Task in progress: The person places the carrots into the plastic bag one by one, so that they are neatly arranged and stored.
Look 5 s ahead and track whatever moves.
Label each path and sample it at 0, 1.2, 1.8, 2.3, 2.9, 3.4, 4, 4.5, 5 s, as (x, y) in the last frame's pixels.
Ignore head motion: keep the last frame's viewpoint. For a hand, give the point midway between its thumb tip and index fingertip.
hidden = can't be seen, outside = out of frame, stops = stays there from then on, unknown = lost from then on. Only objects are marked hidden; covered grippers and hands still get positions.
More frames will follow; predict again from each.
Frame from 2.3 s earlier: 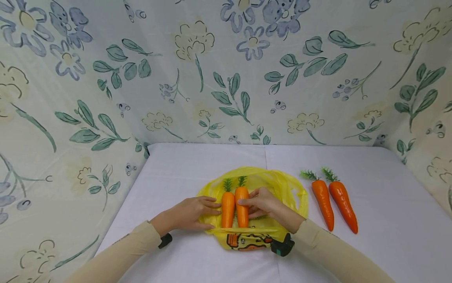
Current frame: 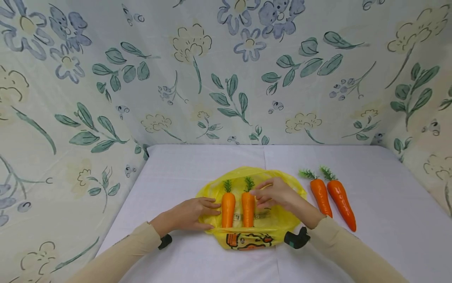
right hand: (258, 191) (304, 166) (328, 167) (340, 171) (352, 180) unknown

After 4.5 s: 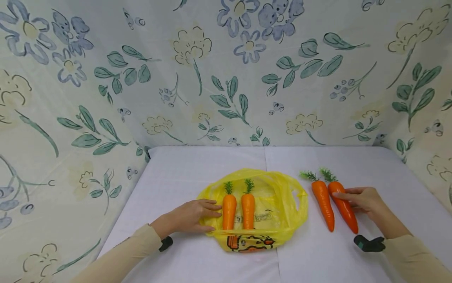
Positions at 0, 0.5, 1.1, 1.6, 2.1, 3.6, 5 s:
dark orange toy carrot: (343, 204) (343, 201) (344, 197) (336, 201) (330, 204) (302, 213) (282, 207)

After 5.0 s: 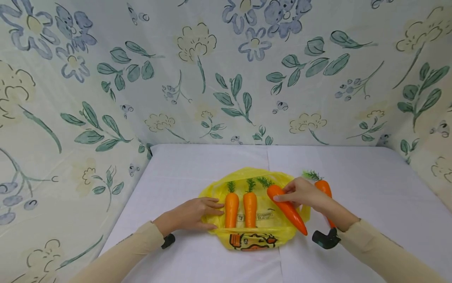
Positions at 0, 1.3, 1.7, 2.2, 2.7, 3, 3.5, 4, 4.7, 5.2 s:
dark orange toy carrot: (285, 207) (267, 207) (263, 206) (261, 204) (259, 203) (259, 204) stops
right hand: (283, 199) (267, 200) (265, 197) (263, 195) (262, 194) (262, 195) (260, 197) (261, 199) (264, 197) (271, 185)

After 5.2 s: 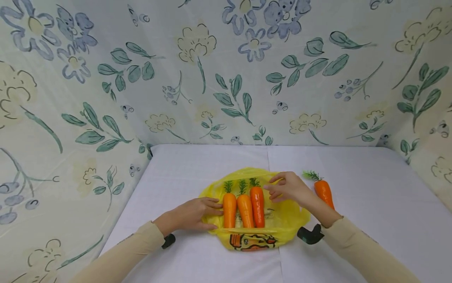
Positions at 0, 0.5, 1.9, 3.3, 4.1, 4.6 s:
right hand: (271, 185) (287, 171) (338, 174) (333, 189) stops

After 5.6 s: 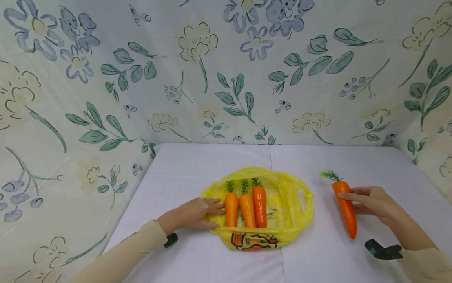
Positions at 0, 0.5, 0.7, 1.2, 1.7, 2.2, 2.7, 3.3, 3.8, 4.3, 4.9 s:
dark orange toy carrot: (346, 207) (351, 209) (352, 210) (346, 210) (334, 212) (319, 215) (310, 217) (300, 215) (292, 213) (287, 212) (283, 207)
right hand: (352, 193) (358, 195) (359, 194) (353, 194) (337, 195) (319, 198) (307, 200) (296, 200) (287, 200) (284, 200) (281, 198)

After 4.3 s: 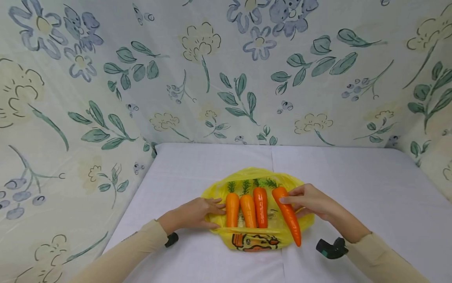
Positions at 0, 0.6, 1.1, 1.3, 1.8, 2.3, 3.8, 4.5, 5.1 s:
dark orange toy carrot: (288, 213) (284, 208) (281, 205) (280, 204) (277, 202) (276, 201) (275, 203) stops
right hand: (286, 201) (283, 199) (282, 196) (281, 196) (280, 192) (278, 193) (278, 195) stops

